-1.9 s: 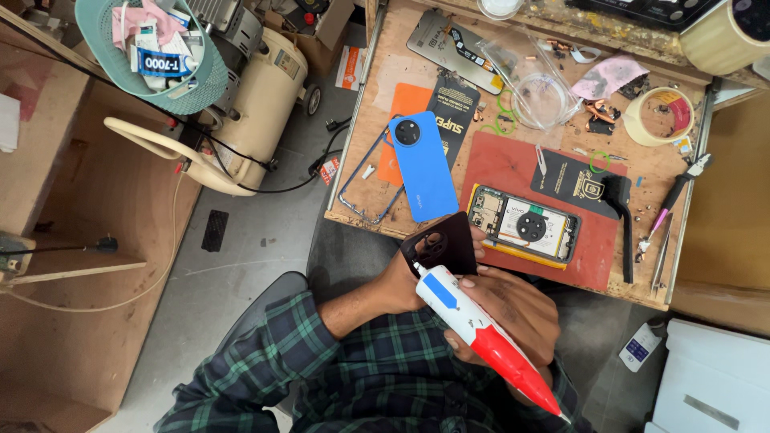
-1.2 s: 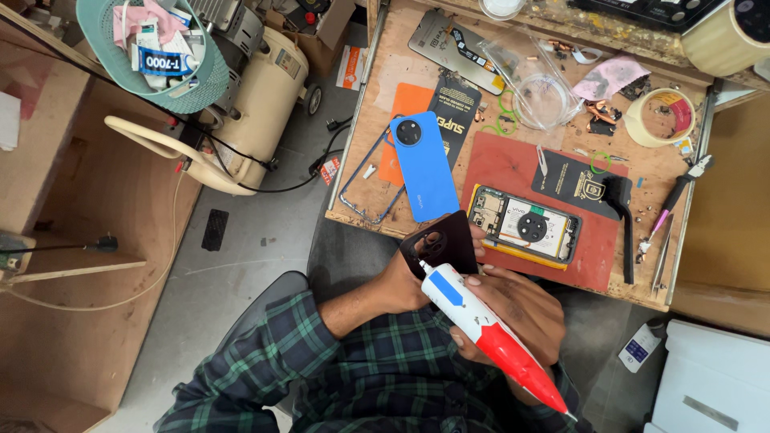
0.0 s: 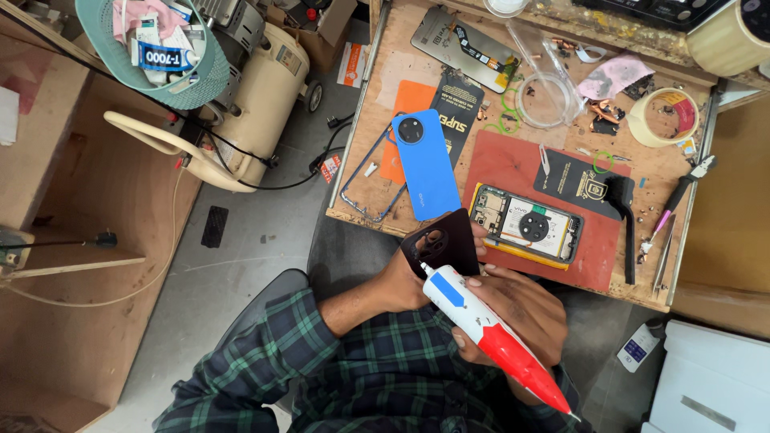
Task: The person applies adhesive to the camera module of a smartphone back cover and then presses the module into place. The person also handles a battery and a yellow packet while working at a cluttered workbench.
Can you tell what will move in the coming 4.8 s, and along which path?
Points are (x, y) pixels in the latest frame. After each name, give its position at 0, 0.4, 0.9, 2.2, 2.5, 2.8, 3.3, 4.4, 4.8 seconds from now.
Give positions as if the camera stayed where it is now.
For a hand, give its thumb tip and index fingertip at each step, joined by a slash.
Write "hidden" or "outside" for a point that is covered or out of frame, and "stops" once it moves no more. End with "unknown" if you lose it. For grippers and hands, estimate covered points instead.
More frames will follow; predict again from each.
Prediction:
red and white glue tube: (494, 336) (495, 334) (497, 330) (507, 327) (512, 326) stops
left hand: (467, 290)/(479, 231) (466, 289)/(477, 231) (468, 285)/(477, 230) (465, 271)/(477, 230) (465, 272)/(478, 231) (466, 274)/(481, 233) (466, 278)/(482, 236) (468, 284)/(487, 242) (469, 282)/(489, 246)
right hand: (455, 318)/(478, 277) (455, 316)/(480, 277) (461, 313)/(481, 273) (468, 308)/(491, 267) (470, 309)/(494, 268) stops

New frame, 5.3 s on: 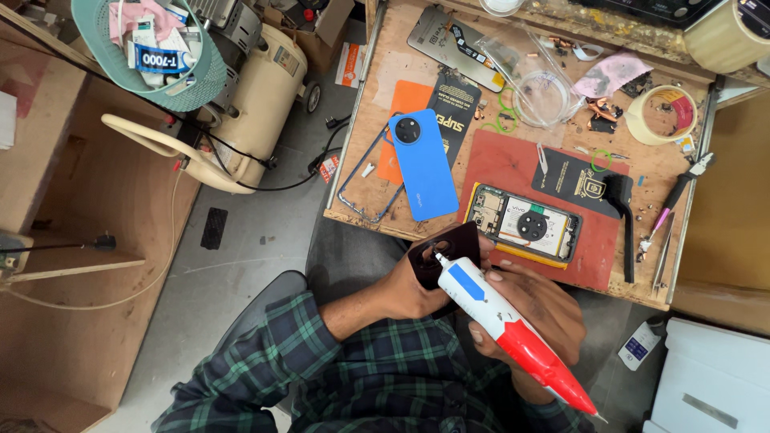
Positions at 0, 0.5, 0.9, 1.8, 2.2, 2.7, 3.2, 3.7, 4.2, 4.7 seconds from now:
red and white glue tube: (513, 332) (514, 331) (516, 331) (523, 330) (531, 330) (558, 319) (536, 317) (529, 320) (532, 319) (519, 323)
left hand: (466, 283)/(487, 246) (466, 290)/(488, 247) (464, 292)/(489, 247) (464, 297)/(486, 243) (465, 296)/(486, 247) (455, 300)/(476, 236) (449, 325)/(480, 236) (452, 328)/(480, 241) stops
right hand: (472, 313)/(497, 272) (472, 313)/(500, 271) (471, 313)/(501, 268) (480, 313)/(509, 269) (492, 320)/(522, 273) (516, 318)/(535, 261) (486, 309)/(513, 258) (479, 310)/(509, 263) (482, 308)/(509, 262) (470, 317)/(500, 268)

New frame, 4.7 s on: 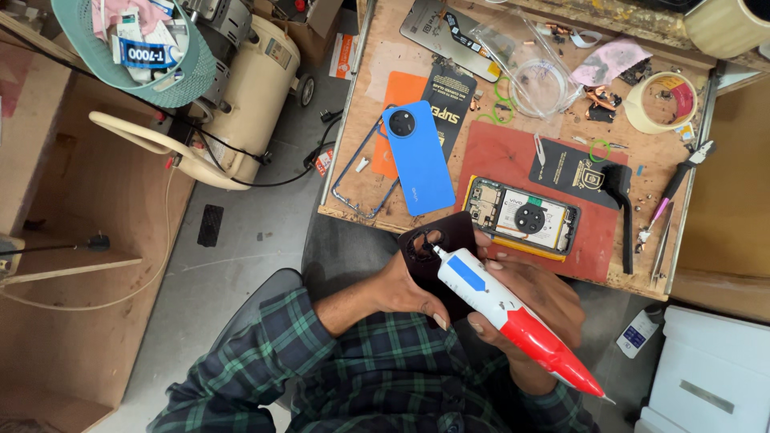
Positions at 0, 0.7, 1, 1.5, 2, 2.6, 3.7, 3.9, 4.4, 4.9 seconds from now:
right hand: (466, 314)/(496, 263) (477, 301)/(508, 257) (480, 301)/(512, 258) (479, 299)/(512, 257) (478, 303)/(507, 260) (475, 302)/(504, 259) (468, 307)/(494, 262) (468, 307)/(494, 262) (474, 304)/(501, 261) (476, 303)/(505, 259)

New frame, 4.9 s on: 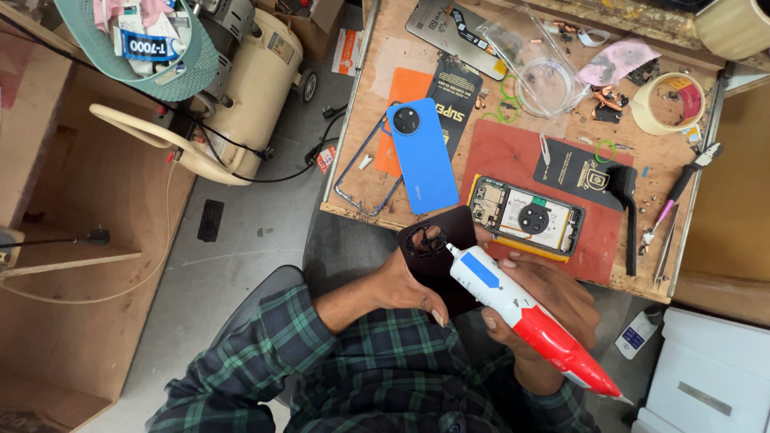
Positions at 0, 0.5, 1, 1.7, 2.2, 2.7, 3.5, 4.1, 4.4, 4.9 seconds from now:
dark phone back cover: (443, 262) (445, 265) (444, 265) (444, 277) (452, 286) (452, 286) (431, 263) (340, 304) (380, 344) (370, 336)
red and white glue tube: (531, 319) (534, 319) (537, 320) (622, 297) (521, 328) (517, 328) (611, 252) (400, 290) (419, 325) (403, 322)
small white glue cap: (365, 161) (365, 161) (365, 161) (365, 161) (365, 161) (365, 161) (365, 161) (365, 161) (365, 161) (395, 213)
left hand: (443, 325)/(475, 229) (446, 328)/(478, 233) (443, 328)/(475, 236) (423, 301)/(478, 235) (425, 332)/(479, 253) (427, 336)/(476, 256) (392, 273)/(466, 224) (286, 356)/(380, 298) (350, 414)/(413, 350) (342, 401)/(407, 341)
right hand: (481, 305)/(511, 260) (483, 304)/(514, 258) (485, 303)/(516, 258) (612, 335)/(587, 261) (474, 317)/(504, 265) (471, 311)/(503, 263) (598, 272)/(598, 202) (460, 230)/(472, 197) (520, 202)/(524, 186) (366, 186)/(349, 171)

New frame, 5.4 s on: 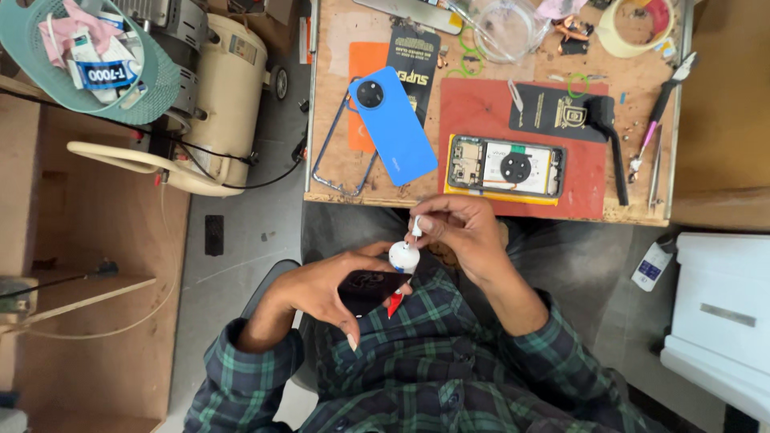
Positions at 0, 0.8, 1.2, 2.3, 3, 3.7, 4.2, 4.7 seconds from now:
small white glue cap: (417, 226) (409, 230) (410, 234) (413, 236) (415, 238) (410, 246) (406, 245) (403, 245)
right hand: (421, 222)/(415, 214) (413, 224)/(405, 215) (414, 232)/(409, 222) (419, 232)/(413, 225) (421, 233)/(415, 227) (411, 248)/(407, 240) (400, 249)/(388, 211) (392, 249)/(395, 221)

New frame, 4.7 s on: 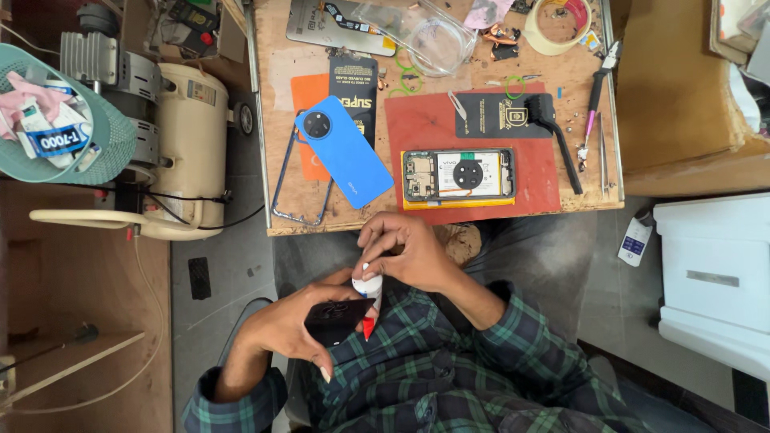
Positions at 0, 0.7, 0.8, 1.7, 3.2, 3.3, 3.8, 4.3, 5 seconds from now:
dark phone back cover: (337, 320) (296, 270) (295, 268) (357, 251) (360, 261) (359, 261) (352, 258) (356, 243) (355, 231)
red and white glue tube: (368, 296) (437, 101) stops
small white glue cap: (366, 267) (493, 99) (495, 104) hidden (497, 99) stops
round black camera module: (468, 173) (468, 173) (468, 173) (483, 152) (375, 232) (373, 234) (371, 233) (408, 196) (423, 192)
left hand: (331, 384)/(373, 309) (298, 267)/(307, 225) (302, 256)/(307, 223) (367, 231)/(349, 197) (373, 236)/(369, 228) (371, 236)/(367, 228) (367, 235)/(363, 223) (361, 236)/(293, 174) (347, 225)/(331, 190)
right hand: (362, 270)/(360, 243) (503, 97)/(516, 82) (508, 100)/(513, 85) (471, 154)/(474, 127) (373, 245)/(379, 204) (369, 249)/(373, 206) (381, 244)/(369, 210) (402, 212)/(411, 166) (449, 193)/(424, 156)

